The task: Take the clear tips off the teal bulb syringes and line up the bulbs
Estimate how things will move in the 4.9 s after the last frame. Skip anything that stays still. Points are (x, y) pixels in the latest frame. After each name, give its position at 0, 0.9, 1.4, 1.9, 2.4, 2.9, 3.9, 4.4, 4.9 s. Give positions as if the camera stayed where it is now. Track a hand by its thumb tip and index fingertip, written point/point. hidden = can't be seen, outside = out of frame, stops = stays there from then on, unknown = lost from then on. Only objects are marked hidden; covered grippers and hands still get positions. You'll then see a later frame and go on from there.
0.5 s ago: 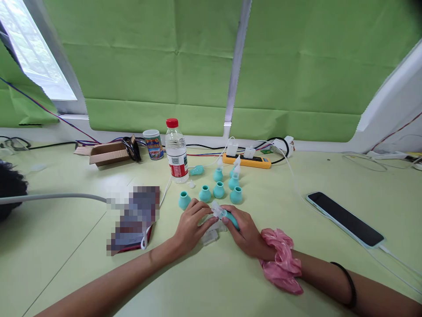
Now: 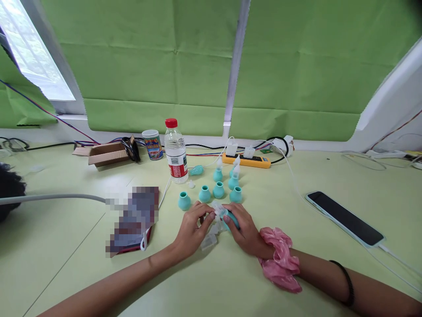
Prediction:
teal rubber bulb: (232, 220) (231, 227) (232, 222) (232, 222) (236, 217) (227, 232) (250, 186) (249, 188) (248, 191)
clear plastic syringe tip: (220, 212) (219, 213) (218, 212) (219, 210) (224, 205) (214, 227) (219, 247) hidden hidden
left hand: (215, 213)/(218, 219) (217, 218)/(215, 227) (215, 216)/(215, 222) (215, 215)/(216, 217) (209, 216)/(212, 221) (216, 216)/(207, 234) (214, 219)/(219, 211) (222, 239)/(230, 224) (223, 237)/(230, 225)
right hand: (225, 217)/(220, 210) (225, 223)/(218, 217) (222, 218)/(220, 211) (223, 215)/(221, 210) (228, 210)/(227, 204) (216, 233)/(218, 226) (244, 180)/(245, 178) (247, 181)/(249, 178) (239, 183)/(242, 176)

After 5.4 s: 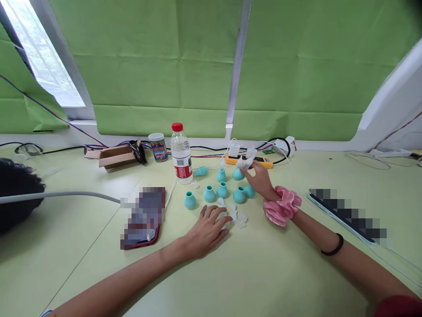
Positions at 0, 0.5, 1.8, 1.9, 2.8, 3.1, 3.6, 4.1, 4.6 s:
teal rubber bulb: (253, 171) (241, 249) (241, 239) (241, 239) (241, 239) (240, 237) (240, 239) (247, 235) (238, 258)
clear plastic syringe tip: (249, 159) (224, 237) (231, 216) (230, 215) (230, 216) (232, 212) (228, 216) (230, 217) hidden
left hand: (227, 230)/(234, 221) (214, 214)/(220, 224) (227, 219)/(227, 225) (227, 218)/(228, 225) (229, 219)/(228, 224) (226, 217)/(229, 218) (224, 222)/(226, 227) (216, 213)/(219, 217) (234, 234)/(217, 251)
right hand: (242, 167)/(243, 166) (228, 253)/(228, 251) (234, 211)/(228, 231) (234, 212)/(228, 231) (234, 213)/(228, 234) (237, 211)/(230, 229) (233, 213)/(228, 231) (236, 218)/(236, 236) (223, 259)/(228, 263)

